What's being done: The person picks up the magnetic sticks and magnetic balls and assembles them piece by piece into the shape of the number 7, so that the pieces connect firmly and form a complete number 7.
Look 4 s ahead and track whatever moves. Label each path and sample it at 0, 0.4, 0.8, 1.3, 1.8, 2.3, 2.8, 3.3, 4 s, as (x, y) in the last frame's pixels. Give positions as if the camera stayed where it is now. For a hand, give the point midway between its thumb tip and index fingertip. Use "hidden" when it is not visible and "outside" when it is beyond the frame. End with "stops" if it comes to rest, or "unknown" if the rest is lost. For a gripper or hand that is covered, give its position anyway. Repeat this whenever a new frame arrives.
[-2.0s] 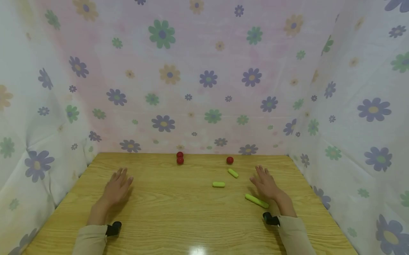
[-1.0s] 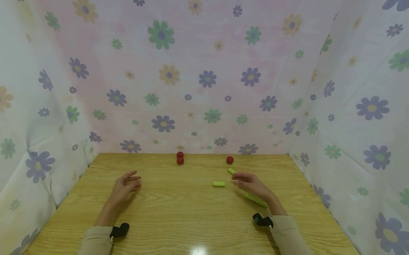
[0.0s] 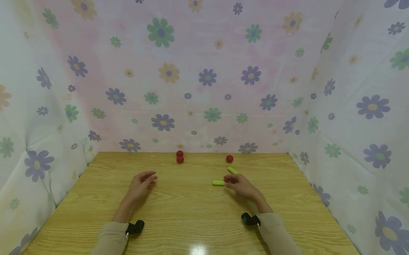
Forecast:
short yellow-green magnetic stick: (219, 183) (219, 183) (219, 183) (218, 183) (217, 179) (216, 176) stops
left hand: (157, 175) (160, 173) (164, 173) (168, 172) (173, 169) (176, 165) (178, 163) (180, 161) (184, 157)
right hand: (228, 181) (227, 182) (227, 184) (226, 183) (224, 182) (223, 178) (223, 176) stops

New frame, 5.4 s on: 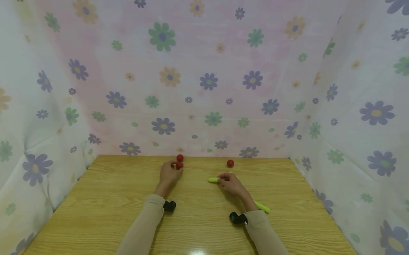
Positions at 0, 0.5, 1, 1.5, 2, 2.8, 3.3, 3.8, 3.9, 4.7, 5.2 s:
short yellow-green magnetic stick: (214, 180) (214, 180) (214, 180) (214, 180) (212, 179) (204, 180) stops
red magnetic ball: (180, 165) (184, 166) (189, 166) (188, 166) (185, 164) (189, 173) (190, 175) (191, 177) stops
left hand: (184, 167) (188, 166) (194, 166) (193, 166) (190, 164) (194, 174) (195, 176) (195, 178) (195, 180) stops
right hand: (222, 180) (221, 180) (222, 180) (222, 179) (219, 180) (212, 181) (209, 179) (209, 178) (208, 178) (210, 180) (212, 179)

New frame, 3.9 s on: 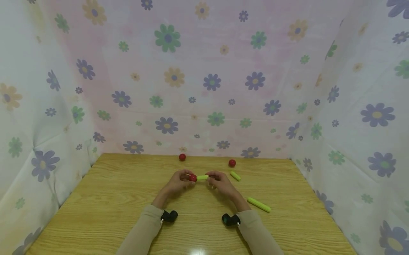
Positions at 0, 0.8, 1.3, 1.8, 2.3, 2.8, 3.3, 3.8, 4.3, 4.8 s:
right hand: (210, 177) (212, 179) (214, 178) (222, 170) (236, 162) stops

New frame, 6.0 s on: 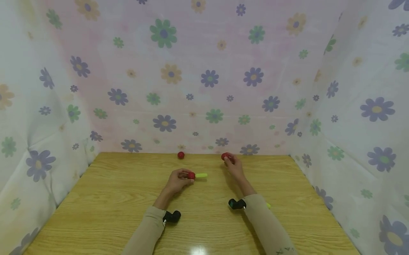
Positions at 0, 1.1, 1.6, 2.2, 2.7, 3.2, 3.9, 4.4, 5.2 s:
red magnetic ball: (225, 157) (212, 169) (210, 171) (211, 173) (211, 173) (210, 174) stops
right hand: (230, 156) (216, 169) (214, 171) (215, 171) (215, 174) (213, 175) (213, 176) (218, 177) (243, 184)

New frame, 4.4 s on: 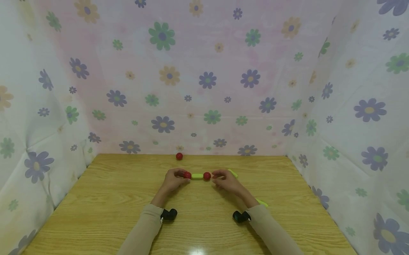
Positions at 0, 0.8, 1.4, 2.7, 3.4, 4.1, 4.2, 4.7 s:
long yellow-green magnetic stick: (261, 203) (261, 203) (261, 203) (247, 192) (244, 191) (235, 191) (233, 190) (228, 191)
right hand: (216, 178) (241, 184) (254, 195) (250, 192) (247, 191) (238, 188) (237, 187) (232, 192)

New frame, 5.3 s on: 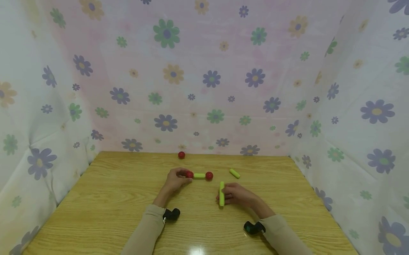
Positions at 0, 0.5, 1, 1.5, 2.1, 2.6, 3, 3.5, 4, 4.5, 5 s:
long yellow-green magnetic stick: (222, 194) (216, 192) (211, 191) (207, 189) stops
right hand: (223, 194) (218, 191) (214, 189) (211, 187) (210, 186) (210, 185) (210, 186) (210, 186) (211, 188) (220, 184) (234, 172)

